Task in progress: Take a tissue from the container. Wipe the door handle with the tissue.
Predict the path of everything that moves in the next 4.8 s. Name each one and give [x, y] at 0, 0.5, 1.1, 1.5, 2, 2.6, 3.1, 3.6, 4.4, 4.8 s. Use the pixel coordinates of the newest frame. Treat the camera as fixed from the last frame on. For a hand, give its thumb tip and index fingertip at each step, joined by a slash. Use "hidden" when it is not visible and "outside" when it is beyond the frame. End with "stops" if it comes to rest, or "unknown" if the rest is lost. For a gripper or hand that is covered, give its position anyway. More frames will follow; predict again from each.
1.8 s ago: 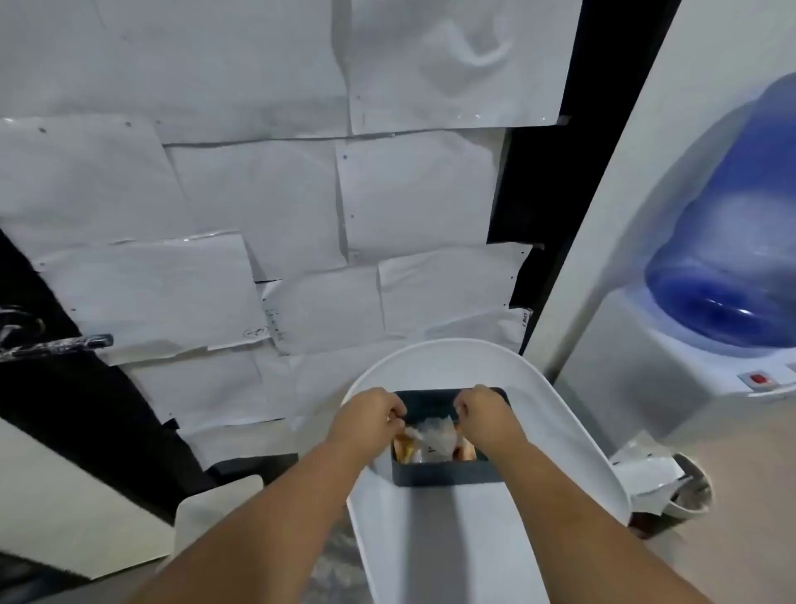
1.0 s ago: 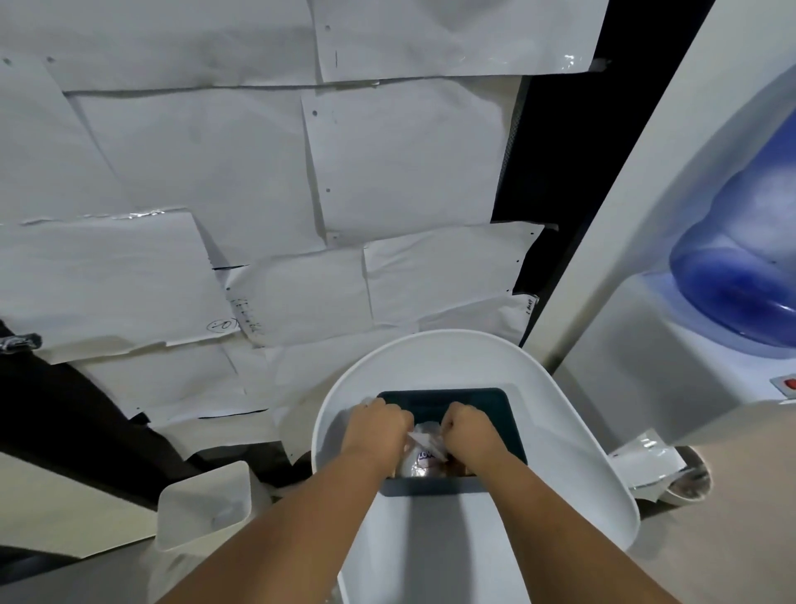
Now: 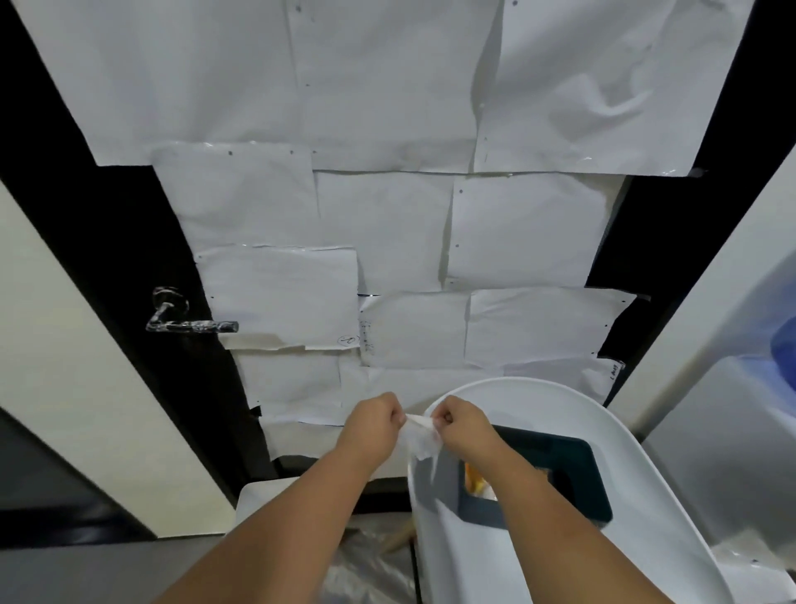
white tissue: [420, 437] [268, 421] [180, 358] [171, 307] [159, 318] [176, 315] [205, 324] [210, 323] [227, 329] [169, 318]
left hand: [393, 415]/[396, 424] [252, 396]/[249, 400] [164, 341]/[160, 340] [90, 271]/[95, 259] [57, 193]/outside [57, 195]/outside stops
right hand: [443, 425]/[434, 423] [289, 407]/[280, 415] [194, 344]/[186, 350] [183, 300]/[174, 303] [177, 315]/[165, 320] [195, 320]/[188, 329] [224, 343]/[208, 337] [233, 343]/[209, 338] [222, 338]/[218, 331] [182, 320]/[165, 333]

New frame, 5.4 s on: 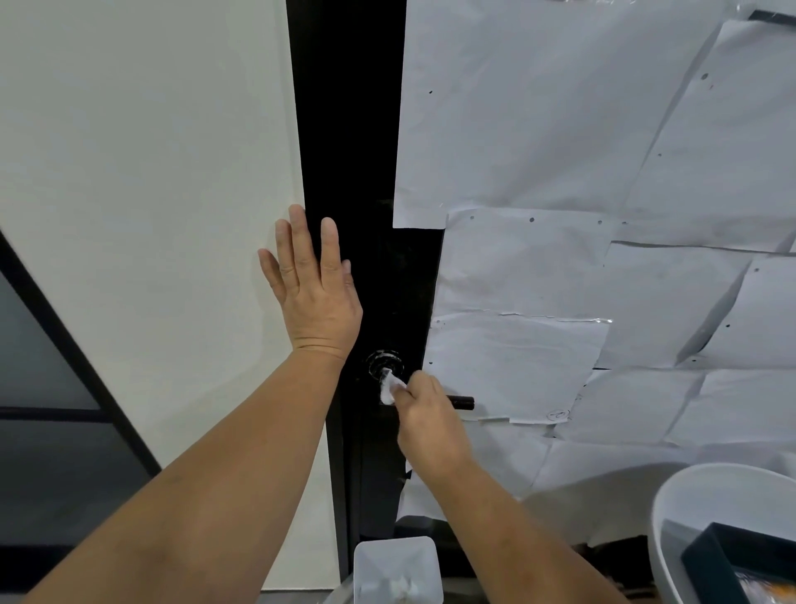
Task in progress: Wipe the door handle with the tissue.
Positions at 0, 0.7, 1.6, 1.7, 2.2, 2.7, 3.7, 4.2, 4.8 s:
white tissue: [391, 387] [389, 387] [380, 389] [368, 390] [383, 381] [382, 375] [385, 378] [380, 375] [377, 396]
right hand: [417, 417]/[405, 394] [402, 412]/[391, 404] [408, 414]/[386, 405] [393, 404]/[370, 395] [409, 396]/[387, 386] [402, 395]/[378, 373] [396, 386]/[385, 375] [395, 392]/[374, 374] [410, 421]/[378, 402]

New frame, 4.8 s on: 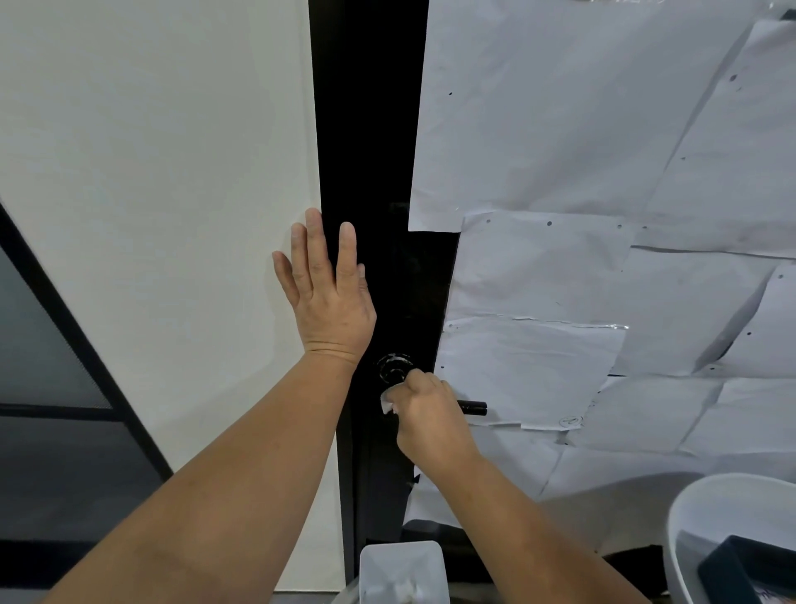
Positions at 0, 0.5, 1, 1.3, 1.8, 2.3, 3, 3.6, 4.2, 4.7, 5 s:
white tissue: [388, 400] [395, 389] [395, 374] [393, 389] [395, 393] [389, 393] [400, 394] [389, 402] [418, 397] [488, 407] [490, 411]
left hand: [350, 260]/[333, 222] [350, 259]/[331, 222] [350, 260]/[336, 223] [350, 259]/[336, 223] [340, 291]/[362, 255] [347, 287]/[344, 250] [347, 239]/[310, 200] [347, 240]/[311, 201] [348, 240]/[313, 201] [349, 239]/[321, 199] [348, 239]/[320, 199]
right hand: [422, 427]/[390, 407] [425, 412]/[403, 400] [408, 380]/[398, 375] [413, 394]/[390, 378] [426, 417]/[406, 409] [417, 413]/[402, 402] [420, 419]/[406, 408] [421, 431]/[393, 419] [447, 424]/[423, 403] [491, 420]/[483, 403] [484, 420]/[480, 419]

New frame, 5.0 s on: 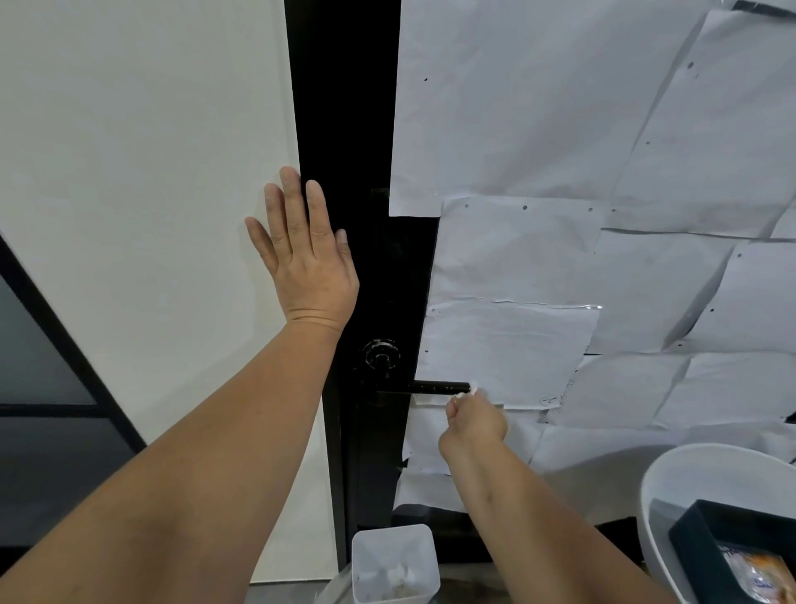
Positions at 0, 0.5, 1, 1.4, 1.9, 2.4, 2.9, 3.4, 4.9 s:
white tissue: [473, 391] [386, 397] [377, 374] [377, 380] [376, 387] [376, 358] [378, 368] [379, 373] [395, 376]
right hand: [468, 400]/[464, 400] [381, 403]/[383, 389] [398, 390]/[379, 378] [390, 396]/[385, 398] [399, 392]/[380, 390] [398, 373]/[377, 353] [398, 359]/[378, 358] [396, 374]/[388, 375] [412, 376]/[392, 372]

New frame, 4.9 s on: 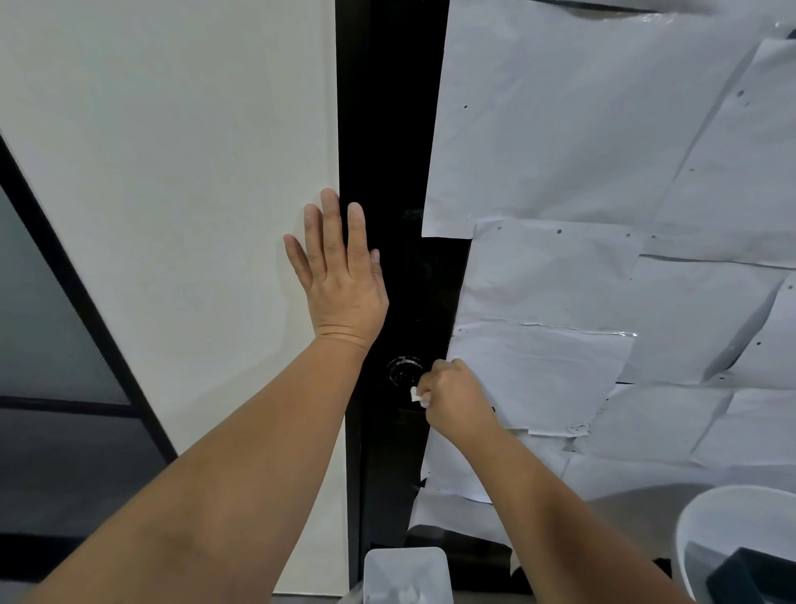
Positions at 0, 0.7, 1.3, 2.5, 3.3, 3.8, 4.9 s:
white tissue: [419, 395] [428, 404] [416, 386] [415, 393] [408, 384] [414, 357] [423, 367]
left hand: [365, 246]/[340, 205] [368, 288]/[348, 239] [366, 351]/[373, 332] [403, 408]/[397, 365] [398, 381]/[405, 376] [403, 352]/[395, 353] [400, 370]/[406, 369]
right hand: [437, 396]/[416, 391] [458, 415]/[435, 404] [437, 391]/[418, 377] [434, 390]/[420, 389] [446, 398]/[439, 397] [451, 404]/[441, 400] [447, 405]/[437, 398]

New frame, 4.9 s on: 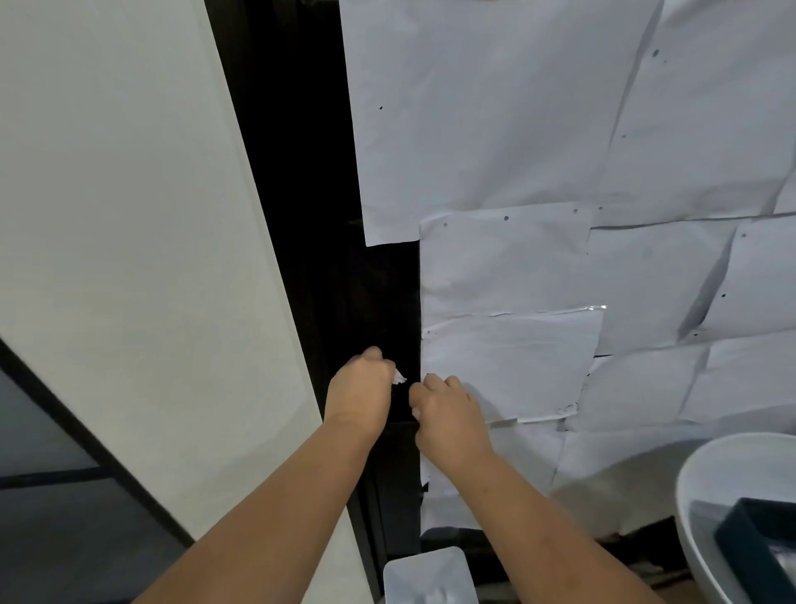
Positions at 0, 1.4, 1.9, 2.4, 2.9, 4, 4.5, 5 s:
white tissue: [398, 376] [371, 384] [367, 383] [373, 399] [369, 393] [393, 383] [396, 385] [388, 376]
left hand: [375, 383]/[381, 380] [364, 387]/[369, 395] [365, 391]/[371, 393] [380, 399]/[394, 396] [381, 399]/[388, 398] [383, 379]/[383, 386] [386, 380]/[383, 384] [380, 376]/[377, 376]

